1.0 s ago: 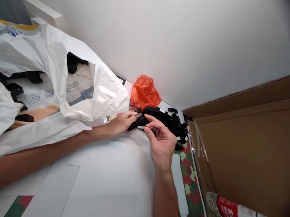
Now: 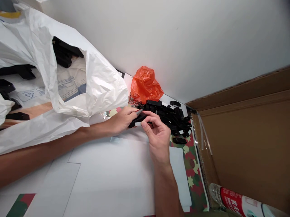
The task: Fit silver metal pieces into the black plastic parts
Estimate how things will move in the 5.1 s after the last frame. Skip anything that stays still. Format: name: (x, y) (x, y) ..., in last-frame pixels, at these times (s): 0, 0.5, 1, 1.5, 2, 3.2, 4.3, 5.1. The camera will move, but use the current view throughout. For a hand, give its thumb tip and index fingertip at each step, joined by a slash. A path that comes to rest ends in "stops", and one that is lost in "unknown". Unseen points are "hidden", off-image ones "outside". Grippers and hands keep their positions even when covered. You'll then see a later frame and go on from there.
black plastic part: (137, 119) (137, 120) (137, 119) (139, 128) (138, 126) (138, 116) stops
left hand: (144, 109)/(137, 120) (144, 112)/(136, 122) (148, 114)/(139, 123) (146, 125)/(138, 134) (143, 122)/(131, 127) (137, 116)/(141, 109) (140, 121)/(143, 119) (139, 119)/(144, 118)
right hand: (142, 121)/(142, 123) (141, 121)/(141, 122) (140, 120)/(151, 116) (152, 114)/(150, 115) (132, 104)/(128, 105) (144, 122)/(145, 122) (152, 121)/(149, 120) (150, 120)/(148, 121)

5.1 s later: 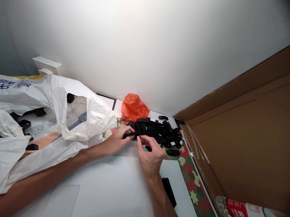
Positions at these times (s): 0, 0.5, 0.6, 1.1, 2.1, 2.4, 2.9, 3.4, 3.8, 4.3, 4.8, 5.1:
left hand: (132, 138)/(137, 136) (133, 139)/(137, 138) (132, 139)/(136, 138) (132, 138)/(135, 136) (139, 140)/(136, 139) (140, 140)/(136, 139) (137, 143)/(134, 140) (134, 144)/(130, 138) (134, 142)/(132, 138) (134, 147)/(134, 144) (132, 145)/(131, 141) (133, 144)/(131, 141)
right hand: (140, 137)/(139, 139) (140, 138)/(139, 139) (139, 138)/(139, 140) (138, 135)/(136, 135) (141, 136)/(136, 134) (143, 136)/(135, 134) (141, 137)/(132, 131) (137, 138)/(131, 131) (139, 137)/(132, 132) (140, 139)/(138, 147) stops

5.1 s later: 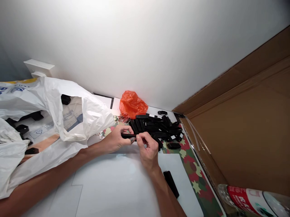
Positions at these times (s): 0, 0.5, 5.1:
left hand: (133, 141)/(131, 139) (131, 135)/(131, 130) (130, 137)/(125, 140)
right hand: (138, 135)/(137, 142) (144, 133)/(138, 132) (109, 122)/(107, 123)

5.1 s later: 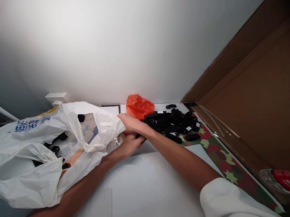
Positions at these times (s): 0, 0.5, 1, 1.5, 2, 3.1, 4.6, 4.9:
black plastic part: (140, 138) (141, 137) (143, 132) (143, 131) (145, 129) (143, 130) (143, 131) (143, 129)
left hand: (144, 138)/(140, 142) (143, 139)/(140, 142) (145, 134)/(145, 136) (144, 134)/(147, 134) (147, 130)/(146, 131) (146, 133)/(147, 130) (147, 134)/(145, 132) (149, 128)/(144, 129)
right hand: (121, 128)/(120, 129) (122, 128)/(122, 128) (151, 125)/(152, 125) (151, 129)/(151, 131) (155, 127)/(153, 125) (153, 130)/(151, 133) (150, 128)/(148, 128) (148, 129)/(144, 125)

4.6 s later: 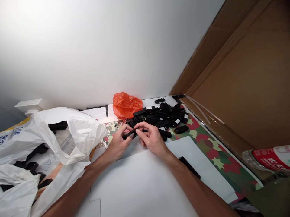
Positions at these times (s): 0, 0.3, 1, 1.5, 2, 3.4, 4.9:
left hand: (134, 135)/(133, 134) (134, 130)/(131, 131) (135, 130)/(134, 133) (135, 129)/(133, 133) (134, 130)/(132, 133) (136, 131)/(130, 135) (137, 135)/(135, 139)
right hand: (135, 130)/(135, 129) (134, 131)/(131, 126) (134, 133)/(130, 128) (134, 133)/(129, 127) (134, 133)/(129, 127) (134, 134)/(130, 128) (136, 130)/(139, 136)

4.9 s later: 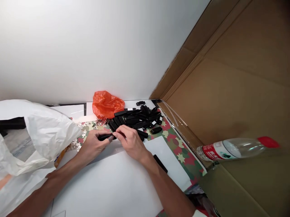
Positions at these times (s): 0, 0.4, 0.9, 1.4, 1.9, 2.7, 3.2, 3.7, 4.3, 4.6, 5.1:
black plastic part: (106, 137) (105, 134) (139, 138) stops
black plastic part: (160, 164) (160, 164) (160, 164) (160, 164) (141, 159) (103, 141) (104, 143) (104, 139) (103, 139) (100, 138) (99, 137)
left hand: (114, 138)/(112, 141) (113, 135)/(112, 137) (107, 140)/(115, 134) (108, 141)/(115, 137) (107, 144)/(115, 141) (114, 141)/(111, 140) (113, 137)/(110, 139) (112, 136)/(114, 133) (110, 132)/(112, 131) (107, 129)/(107, 133) (105, 130)/(104, 134)
right hand: (113, 132)/(116, 139) (111, 133)/(114, 135) (147, 111)/(147, 119) (147, 139)/(150, 144) (140, 153)/(141, 152) (116, 128)/(123, 136) outside outside outside outside outside

